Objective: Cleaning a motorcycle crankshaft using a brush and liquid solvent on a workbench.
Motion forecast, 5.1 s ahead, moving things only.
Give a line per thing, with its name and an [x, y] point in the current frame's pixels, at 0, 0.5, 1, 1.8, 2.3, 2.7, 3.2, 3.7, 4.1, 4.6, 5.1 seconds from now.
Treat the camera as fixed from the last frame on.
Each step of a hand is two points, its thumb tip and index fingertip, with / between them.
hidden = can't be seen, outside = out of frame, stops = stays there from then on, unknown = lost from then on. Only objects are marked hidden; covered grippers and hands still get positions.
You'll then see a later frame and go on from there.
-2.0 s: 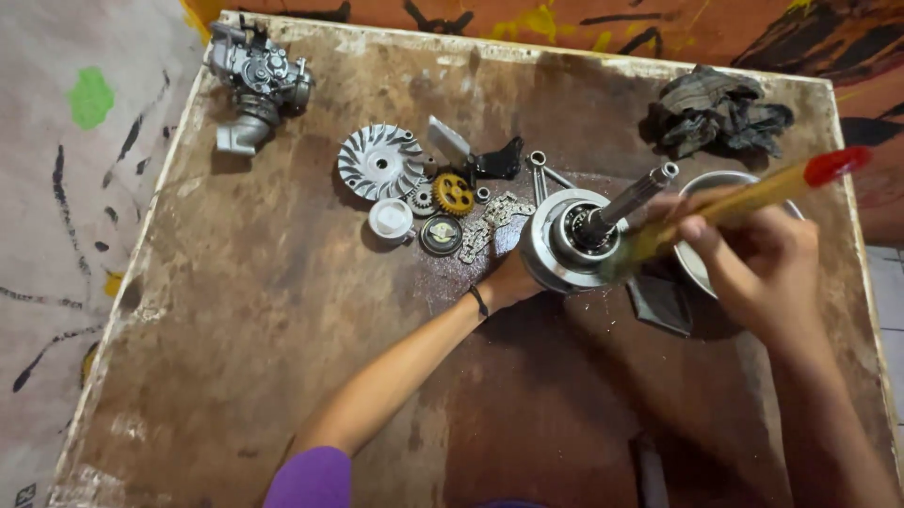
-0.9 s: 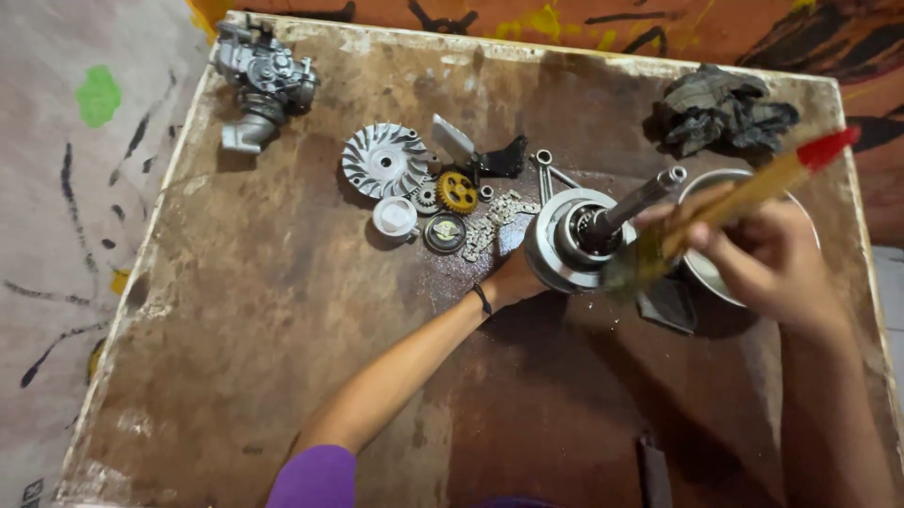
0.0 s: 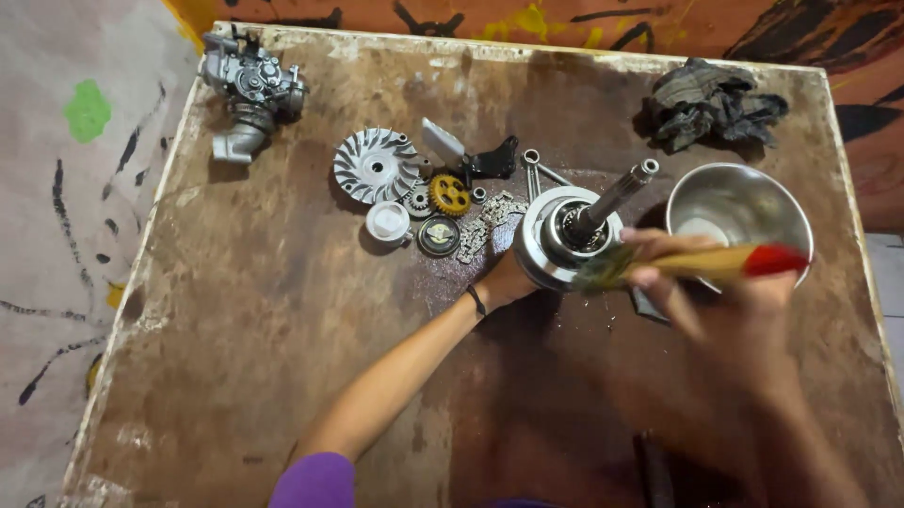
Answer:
wooden paintbrush with red tip: [685, 264] [661, 273] [577, 240] [721, 32] [557, 118] [565, 123] [574, 134] [614, 123] [723, 224] [750, 261] [725, 271]
left hand: [573, 262]/[573, 218] [580, 271]/[578, 216] [576, 273]/[578, 227] [578, 274]/[577, 222] [574, 275]/[575, 232] [577, 275]/[571, 219] [584, 271]/[587, 223] [575, 260]/[562, 197] [577, 272]/[576, 215] [580, 272]/[579, 218] [585, 272]/[584, 213]
right hand: [632, 266]/[639, 247] [628, 294]/[624, 249] [545, 229]/[563, 196] outside/[642, 18] [562, 113]/[531, 135] [577, 98]/[593, 151] [538, 147]/[573, 177] [581, 112]/[628, 151] [696, 186]/[668, 214] [741, 243]/[730, 289] [705, 237]/[689, 294]

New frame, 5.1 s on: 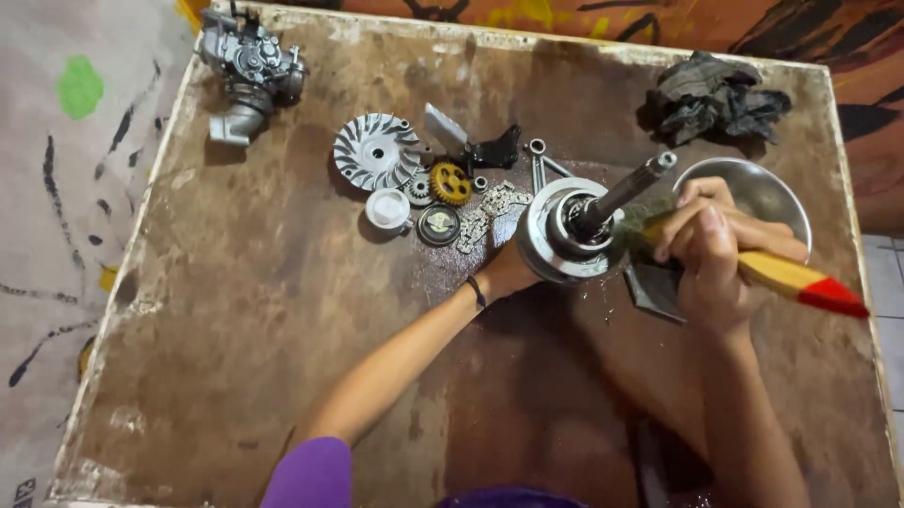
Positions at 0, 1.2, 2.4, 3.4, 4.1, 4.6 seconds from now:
wooden paintbrush with red tip: [734, 261] [734, 240] [746, 260] [763, 239] [758, 214] [747, 221]
right hand: [716, 226]/[696, 284] [713, 202]/[706, 266] [728, 219]/[723, 276] [762, 199]/[740, 269] [764, 178]/[752, 244] [764, 176]/[754, 244]

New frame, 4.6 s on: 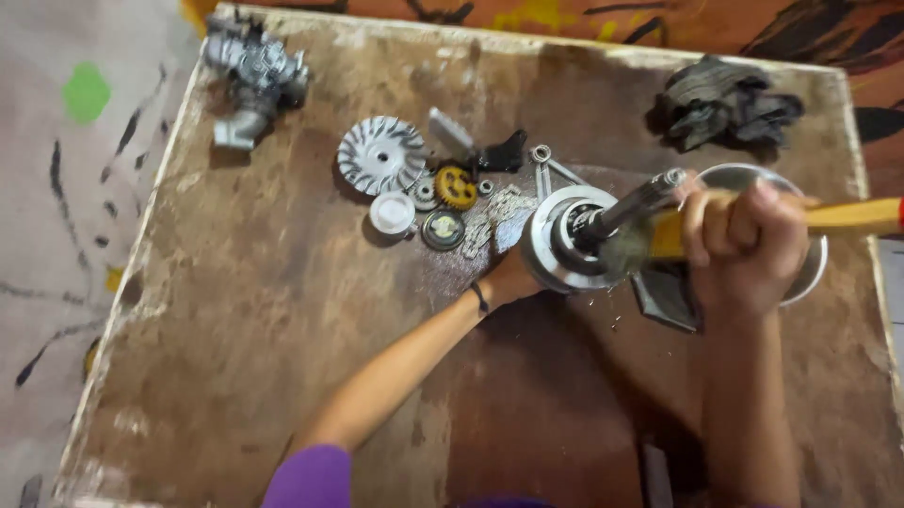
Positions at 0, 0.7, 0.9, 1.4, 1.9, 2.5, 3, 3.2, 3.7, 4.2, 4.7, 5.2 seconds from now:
wooden paintbrush with red tip: [756, 229] [790, 215] [824, 201] [821, 211] [749, 280] [754, 277] [744, 260] [771, 261] [732, 259] [762, 248] [740, 265] [765, 242]
left hand: [586, 261]/[585, 209] [583, 263]/[581, 212] [581, 271]/[580, 220] [581, 270]/[580, 217] [575, 241]/[577, 208] [580, 267]/[580, 214] [584, 268]/[583, 216] [582, 271]/[581, 217] [583, 270]/[582, 209] [598, 272]/[602, 213] [580, 263]/[576, 208] [583, 274]/[583, 219]
right hand: [773, 183]/[763, 252] [815, 176]/[780, 238] [897, 183]/[829, 245] [889, 170]/[826, 222] [747, 246]/[708, 222] [713, 249]/[710, 208] [717, 235]/[714, 205] [723, 235]/[719, 204] [709, 222]/[701, 190] [708, 225]/[691, 198] [705, 229]/[691, 197] [714, 223]/[698, 193]

